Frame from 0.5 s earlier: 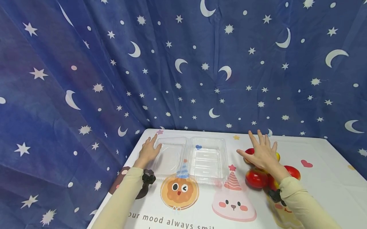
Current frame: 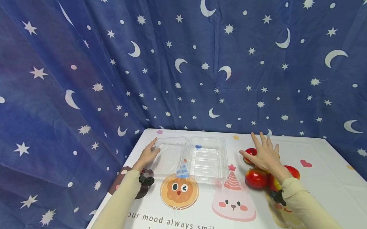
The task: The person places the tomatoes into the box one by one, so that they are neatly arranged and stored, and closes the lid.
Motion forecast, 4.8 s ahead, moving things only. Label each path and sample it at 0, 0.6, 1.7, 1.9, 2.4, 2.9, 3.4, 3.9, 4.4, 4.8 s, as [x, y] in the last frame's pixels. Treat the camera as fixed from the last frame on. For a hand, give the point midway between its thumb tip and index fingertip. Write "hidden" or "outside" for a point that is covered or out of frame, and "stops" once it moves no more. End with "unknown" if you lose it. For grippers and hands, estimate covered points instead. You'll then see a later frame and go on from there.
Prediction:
red-yellow tomato: [272, 156] [272, 156] [268, 156] [268, 158] [265, 149] [235, 137] [209, 138] [197, 144] stops
left hand: [157, 143] [156, 149] stops
right hand: [245, 143] [260, 144] [271, 153] [271, 155] [269, 146] [238, 135] [212, 136] [200, 141] stops

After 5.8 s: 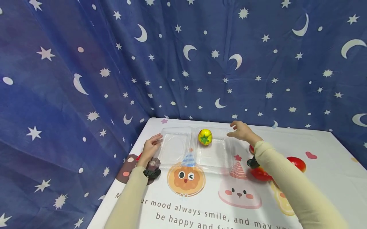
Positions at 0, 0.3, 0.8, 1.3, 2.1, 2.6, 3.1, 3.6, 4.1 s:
red-yellow tomato: [252, 149] [252, 149] [266, 146] [270, 145] [270, 143] [252, 133] [234, 130] [222, 137] [221, 141]
right hand: [228, 131] [253, 138] [263, 139] [269, 138] [269, 140] [254, 130] [235, 128] [223, 133] [221, 137]

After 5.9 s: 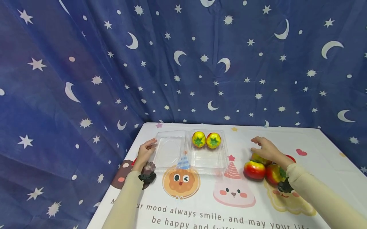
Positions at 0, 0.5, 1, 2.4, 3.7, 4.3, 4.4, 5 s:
red-yellow tomato: [260, 158] [261, 158] [260, 159] [223, 140] [198, 150] stops
right hand: [250, 146] [255, 151] [254, 155] [218, 139] [196, 150] [196, 150] [197, 150] [210, 146]

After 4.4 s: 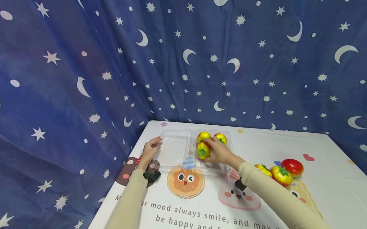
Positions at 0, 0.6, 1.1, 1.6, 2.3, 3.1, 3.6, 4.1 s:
red-yellow tomato: [282, 176] [282, 176] [282, 176] [282, 176] [283, 180] [280, 181] [272, 163] [248, 143]
right hand: [203, 150] [216, 147] [251, 147] [270, 159] [273, 168] [272, 173] [266, 156] [246, 138]

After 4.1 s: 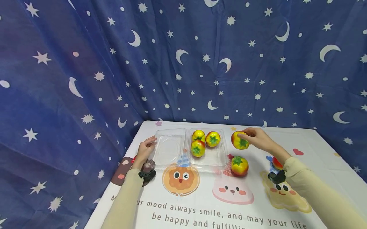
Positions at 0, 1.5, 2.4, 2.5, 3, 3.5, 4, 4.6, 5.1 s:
red-yellow tomato: [240, 140] [214, 148] stops
red-yellow tomato: [239, 166] [239, 166] [239, 166] [239, 166] [239, 166] [243, 169] [245, 169] [245, 162] [241, 151]
right hand: [238, 135] [212, 143] [217, 141] [219, 141] [235, 155] [240, 163] [243, 163] [244, 157] [242, 146]

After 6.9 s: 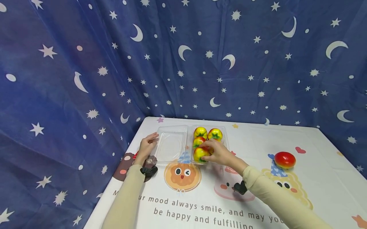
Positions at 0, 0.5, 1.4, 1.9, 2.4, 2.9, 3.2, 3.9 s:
red-yellow tomato: [284, 160] [284, 160] [284, 160] [286, 159] [287, 160] [286, 159] [285, 159] [271, 151]
right hand: [200, 153] [200, 153] [254, 149] [280, 155] [284, 157] [284, 160] [285, 160] [270, 149]

